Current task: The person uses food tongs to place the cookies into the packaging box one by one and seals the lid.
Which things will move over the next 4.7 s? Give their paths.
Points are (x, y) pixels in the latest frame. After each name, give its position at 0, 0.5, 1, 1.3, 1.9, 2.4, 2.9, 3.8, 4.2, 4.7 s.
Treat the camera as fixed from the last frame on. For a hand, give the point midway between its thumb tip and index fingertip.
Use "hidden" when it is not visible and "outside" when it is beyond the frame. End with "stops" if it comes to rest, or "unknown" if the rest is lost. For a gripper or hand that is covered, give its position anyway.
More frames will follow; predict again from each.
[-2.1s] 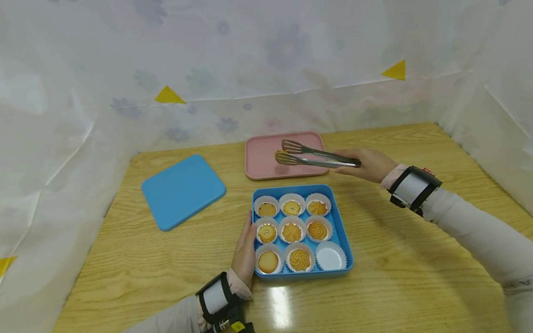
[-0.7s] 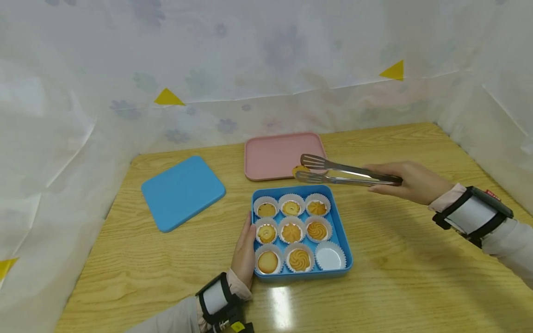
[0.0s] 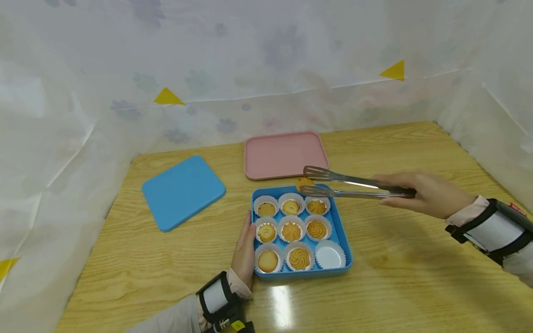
metal food tongs: (356, 186) (367, 203) (380, 217) (387, 229) (391, 239) (383, 238) (376, 239) (376, 200) (372, 161) (364, 153)
round golden cookie: (305, 185) (311, 201) (319, 218) (326, 230) (331, 247) (329, 251) (325, 253) stops
right hand: (380, 192) (390, 206) (404, 221) (413, 231) (415, 238) (402, 239) (394, 241) (402, 203) (393, 171) (380, 162)

